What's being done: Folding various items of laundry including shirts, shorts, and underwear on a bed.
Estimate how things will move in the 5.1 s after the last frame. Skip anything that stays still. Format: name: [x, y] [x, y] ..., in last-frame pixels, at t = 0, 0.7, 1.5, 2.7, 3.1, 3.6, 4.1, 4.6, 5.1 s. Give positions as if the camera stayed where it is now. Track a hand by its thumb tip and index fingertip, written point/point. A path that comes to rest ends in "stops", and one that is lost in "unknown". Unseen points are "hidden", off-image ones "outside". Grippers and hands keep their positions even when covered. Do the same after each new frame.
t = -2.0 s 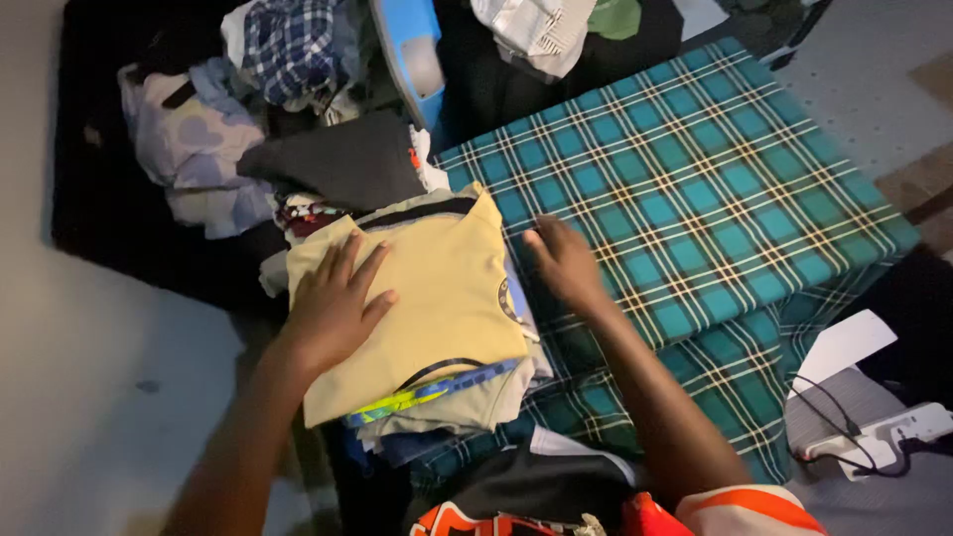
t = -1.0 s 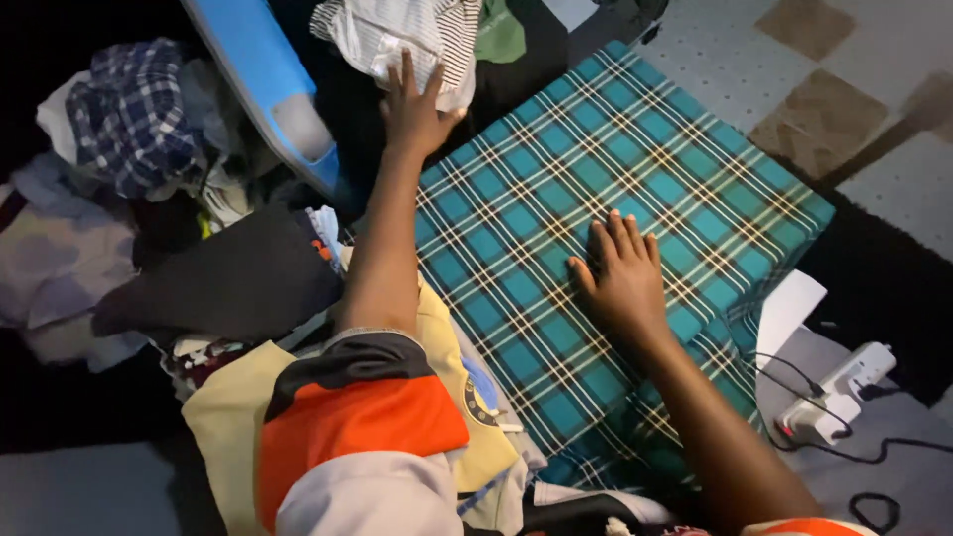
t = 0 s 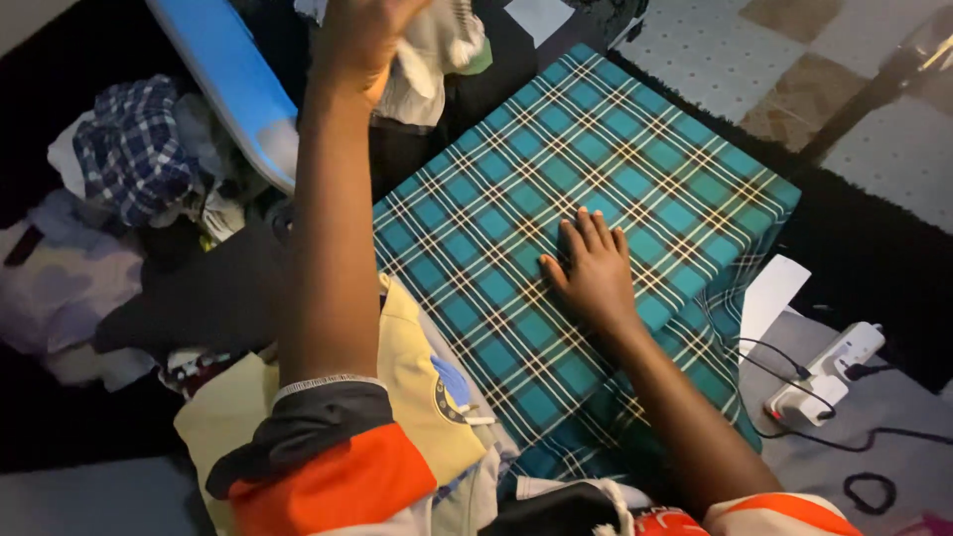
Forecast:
black-and-white striped shorts: [432, 37] [613, 181] [595, 202] [640, 190] [637, 198] [680, 218] [603, 241] [649, 144] [578, 234]
left hand: [432, 2]/outside [578, 185]/[627, 73] [594, 242]/[590, 238] [506, 267]/[500, 257] [621, 233]/[604, 223] [616, 222]/[599, 211] [559, 216]/[543, 227] [523, 82]/[517, 97] [519, 232]/[538, 187]
right hand: [544, 257]/[567, 219] [575, 240]/[596, 215] [562, 256]/[579, 217] [615, 238]/[623, 214] [643, 260]/[648, 237] [646, 273]/[647, 254] [689, 276]/[665, 265] [769, 231]/[756, 213] [652, 257]/[665, 219]

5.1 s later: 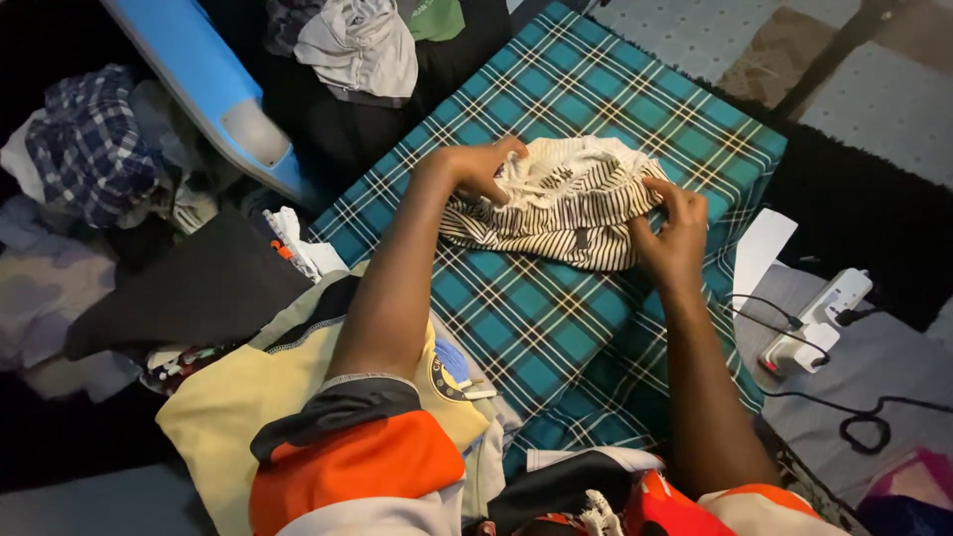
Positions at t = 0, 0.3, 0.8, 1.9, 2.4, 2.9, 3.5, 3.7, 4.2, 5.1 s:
black-and-white striped shorts: [563, 201] [561, 203] [552, 196] [549, 127] [514, 7] [543, 163] [534, 188] [534, 190] [538, 194] [542, 201]
left hand: [504, 204]/[520, 155] [511, 170]/[493, 187] [499, 135]/[509, 112] [387, 63]/[387, 41] outside [456, 254]/[459, 239] [482, 286]/[503, 254] [481, 290]/[500, 257] [482, 250]/[494, 234] [533, 132]/[510, 116]
right hand: [639, 219]/[650, 180] [647, 198]/[651, 179] [631, 215]/[633, 193] [734, 45]/[715, 19] outside [662, 210]/[657, 191] [492, 160]/[497, 87] [508, 155]/[524, 113] [520, 148]/[543, 109] [602, 122]/[633, 85]

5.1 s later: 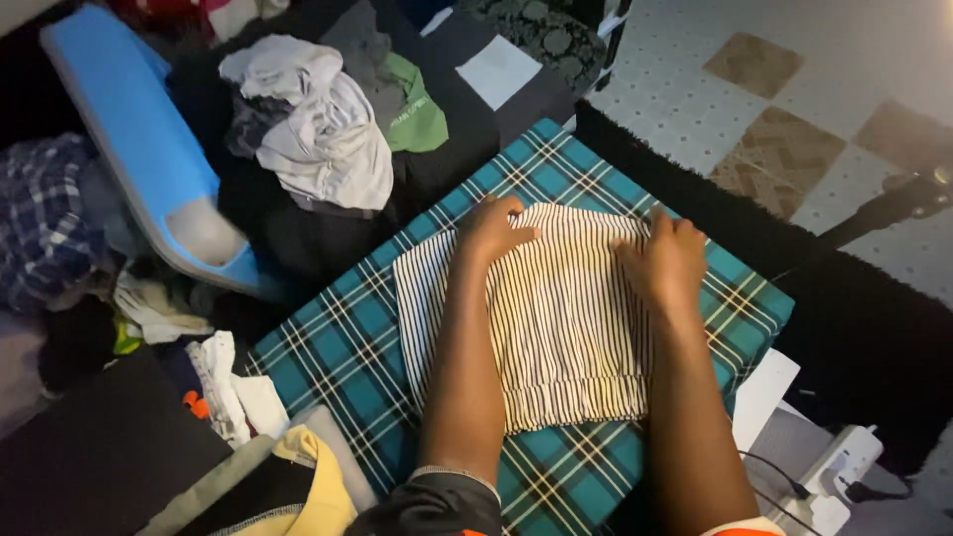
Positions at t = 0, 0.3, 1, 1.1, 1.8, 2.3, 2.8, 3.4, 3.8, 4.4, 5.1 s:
black-and-white striped shorts: [543, 316] [553, 313] [525, 280] [524, 282] [521, 281] [525, 282] [514, 289] [514, 289] [531, 285] [545, 292] [536, 292]
left hand: [539, 236]/[517, 212] [523, 228]/[507, 200] [487, 194]/[474, 182] [486, 206]/[470, 186] [481, 171]/[457, 169] [495, 185]/[474, 168] [645, 348]/[624, 296] [655, 333]/[644, 296] [674, 317]/[663, 309] [702, 348]/[691, 321] [691, 341]/[690, 325]
right hand: [618, 243]/[655, 206] [617, 237]/[638, 203] [580, 184]/[570, 168] [589, 188]/[575, 176] [597, 180]/[611, 183] [600, 179]/[617, 168] [583, 175]/[605, 166] [584, 171]/[603, 159] [599, 164]/[612, 152] [589, 143]/[601, 131] [572, 170]/[589, 118]

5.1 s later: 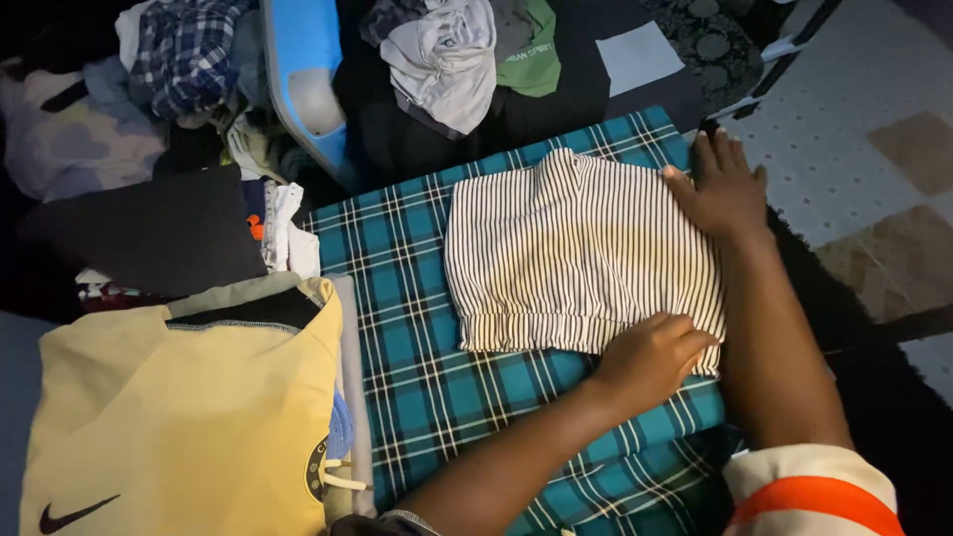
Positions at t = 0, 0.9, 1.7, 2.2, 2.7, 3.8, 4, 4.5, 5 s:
black-and-white striped shorts: [581, 256] [596, 271] stops
left hand: [705, 361]/[711, 347] [575, 240]/[550, 237] [457, 173]/[449, 161] [445, 170]/[528, 127] [490, 165]/[584, 149] [498, 153]/[566, 120] [500, 151]/[568, 119] [488, 148]/[553, 114] [499, 152]/[579, 122]
right hand: [663, 171]/[701, 133] [533, 198]/[559, 140] [549, 174]/[572, 150] [529, 230]/[529, 247] [531, 241]/[545, 223] [552, 203]/[565, 225] [548, 204]/[563, 222] [573, 187]/[554, 201] [558, 191]/[556, 204]

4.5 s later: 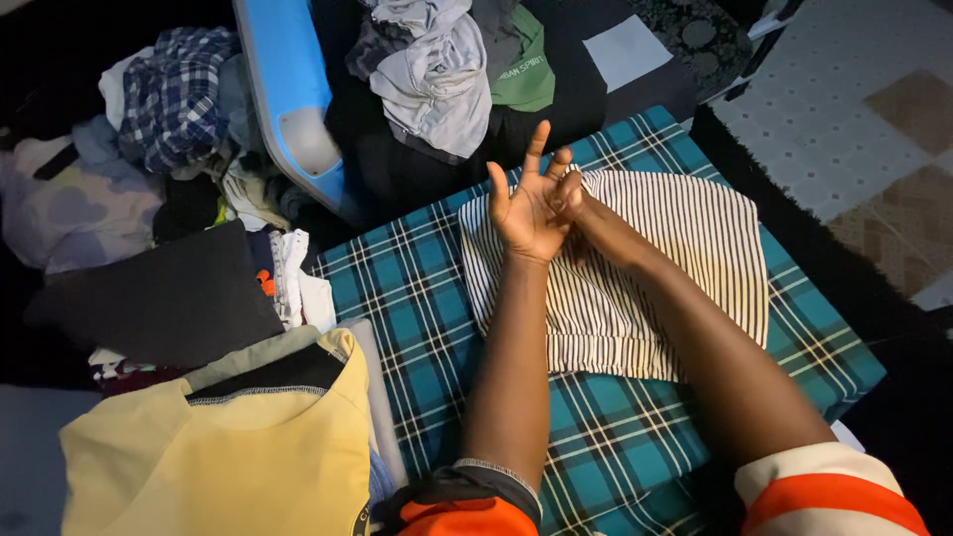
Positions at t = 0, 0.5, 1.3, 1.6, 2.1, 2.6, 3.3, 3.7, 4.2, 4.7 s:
left hand: [484, 164]/[544, 122] [496, 168]/[571, 126] [521, 165]/[595, 148] [530, 165]/[605, 147] [531, 154]/[599, 147] [527, 159]/[555, 208] [542, 156]/[558, 208] [567, 186]/[580, 177] [575, 193]/[564, 156] [555, 191]/[537, 171]
right hand: [574, 192]/[555, 206] [559, 197]/[558, 209] [560, 202]/[557, 208] [558, 201]/[560, 207] [556, 199]/[558, 203] [568, 189]/[553, 183] [563, 189]/[554, 183] [598, 162]/[582, 189] [598, 161]/[568, 171] [604, 157]/[581, 168]

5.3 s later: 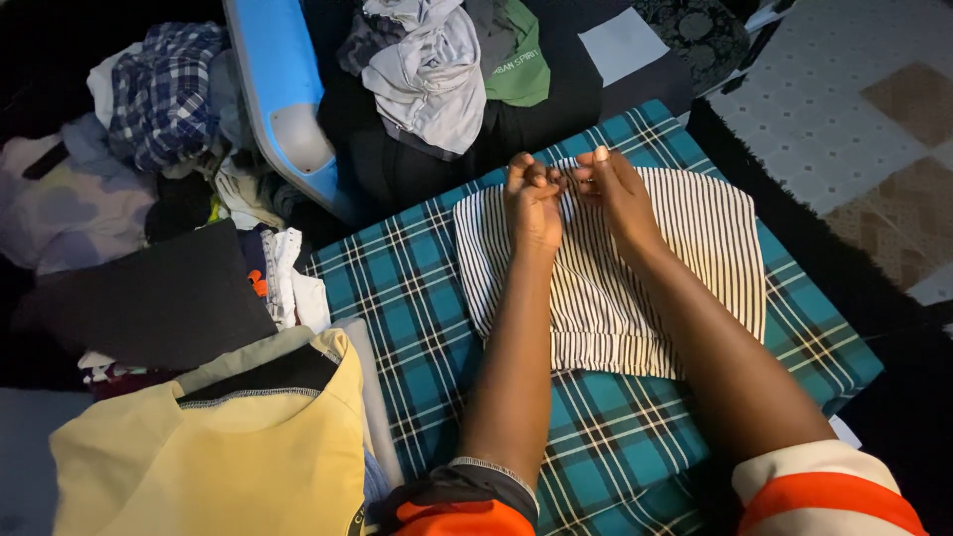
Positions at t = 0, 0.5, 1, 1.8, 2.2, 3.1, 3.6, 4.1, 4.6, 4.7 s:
left hand: [553, 186]/[532, 160] [558, 183]/[535, 156] [559, 184]/[537, 155] [547, 175]/[535, 154] [533, 166]/[526, 157] stops
right hand: [603, 151]/[580, 164] [607, 148]/[584, 168] [636, 134]/[623, 174] [654, 131]/[635, 174] [664, 131]/[633, 147] [694, 119]/[639, 135] [700, 120]/[639, 134] [696, 122]/[633, 127] [703, 122]/[627, 107] [691, 121]/[623, 106]

